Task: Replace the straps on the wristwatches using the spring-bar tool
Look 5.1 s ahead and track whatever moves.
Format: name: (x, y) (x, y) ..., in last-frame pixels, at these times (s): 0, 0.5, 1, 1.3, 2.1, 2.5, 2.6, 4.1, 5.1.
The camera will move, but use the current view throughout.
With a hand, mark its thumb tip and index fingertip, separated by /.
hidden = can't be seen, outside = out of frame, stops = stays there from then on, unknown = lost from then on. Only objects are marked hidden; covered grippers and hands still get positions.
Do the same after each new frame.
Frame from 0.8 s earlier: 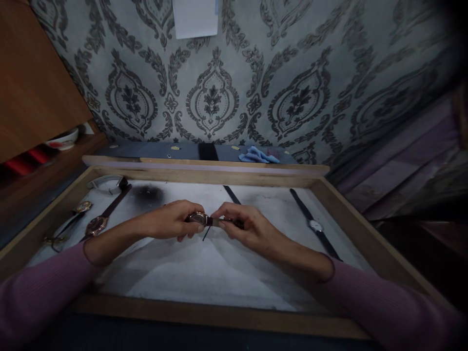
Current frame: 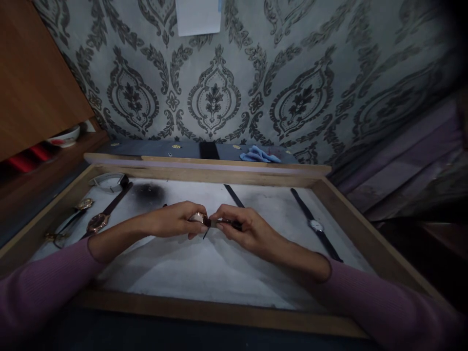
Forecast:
rose-gold wristwatch: (198, 218) (200, 219) (201, 218) (201, 218) (198, 220) (197, 220) (198, 219) (208, 208) (206, 211)
brown leather strap with buckle: (219, 223) (219, 225) (219, 225) (218, 225) (224, 229) (223, 228) (222, 228) (230, 215) (227, 218)
small metal spring-bar tool: hidden hidden hidden hidden (225, 207) (225, 208) (220, 212) (236, 200) (221, 213)
left hand: (209, 230)/(206, 231) (208, 227)/(205, 234) (209, 226)/(206, 233) (209, 226)/(206, 232) (205, 228)/(197, 234) (205, 229)/(197, 234) (205, 229)/(197, 234) (219, 218)/(211, 223) (217, 222)/(208, 227)
right hand: (217, 225)/(213, 229) (217, 227)/(216, 229) (217, 226)/(217, 228) (217, 227)/(216, 228) (226, 210)/(225, 211) (226, 210)/(215, 205) (224, 213)/(217, 206) (236, 200)/(238, 210) (227, 212)/(229, 220)

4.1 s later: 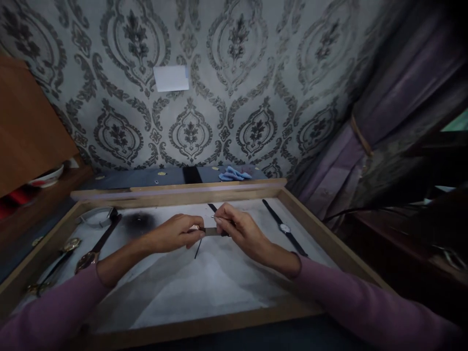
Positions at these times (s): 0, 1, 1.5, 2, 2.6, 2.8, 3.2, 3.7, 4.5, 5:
small metal spring-bar tool: (216, 217) (207, 230) (208, 230) (208, 230) (209, 233) stops
right hand: (217, 217)/(219, 225) (211, 229)/(214, 235) (211, 229)/(214, 235) (211, 229)/(215, 235) (211, 233)/(214, 238) (210, 232)/(215, 237) (211, 230)/(215, 237) (211, 229)/(217, 236) (210, 233)/(214, 238) (210, 233)/(212, 239)

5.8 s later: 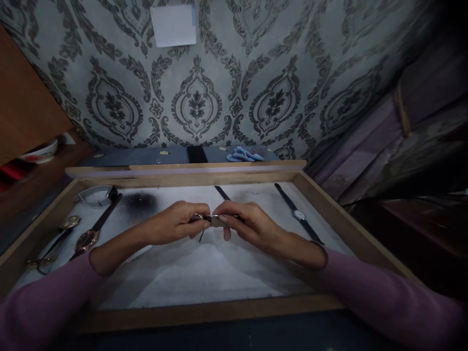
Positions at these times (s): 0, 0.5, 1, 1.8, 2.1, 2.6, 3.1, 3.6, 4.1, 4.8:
right hand: (220, 218)/(214, 222) (222, 218)/(214, 222) (222, 219)/(214, 222) (223, 219)/(214, 224) (223, 217)/(215, 222) (223, 218)/(216, 224) (222, 218)/(215, 225) (225, 220)/(220, 233) stops

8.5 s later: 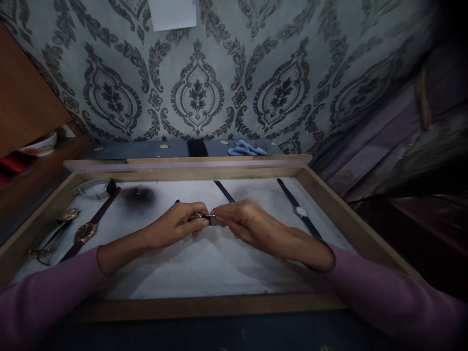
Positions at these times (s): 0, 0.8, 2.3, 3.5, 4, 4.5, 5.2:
right hand: (226, 218)/(218, 232) (216, 216)/(211, 226) (227, 219)/(222, 233) (230, 219)/(221, 232) (232, 221)/(220, 233) (222, 218)/(225, 232) (216, 215)/(214, 229)

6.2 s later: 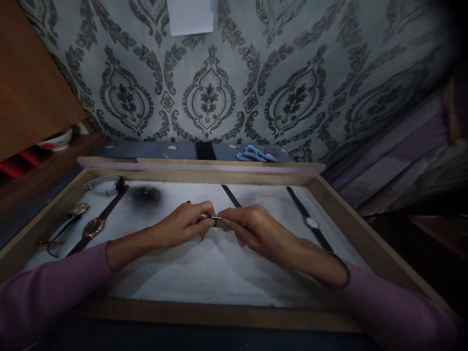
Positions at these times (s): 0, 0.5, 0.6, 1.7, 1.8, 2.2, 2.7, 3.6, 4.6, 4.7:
right hand: (222, 220)/(221, 235) (223, 218)/(220, 231) (222, 219)/(218, 231) (225, 218)/(220, 228) (226, 218)/(223, 231) (230, 220)/(227, 235) (245, 228)/(237, 239) (240, 226)/(232, 239) (229, 225)/(225, 239) (229, 225)/(224, 239)

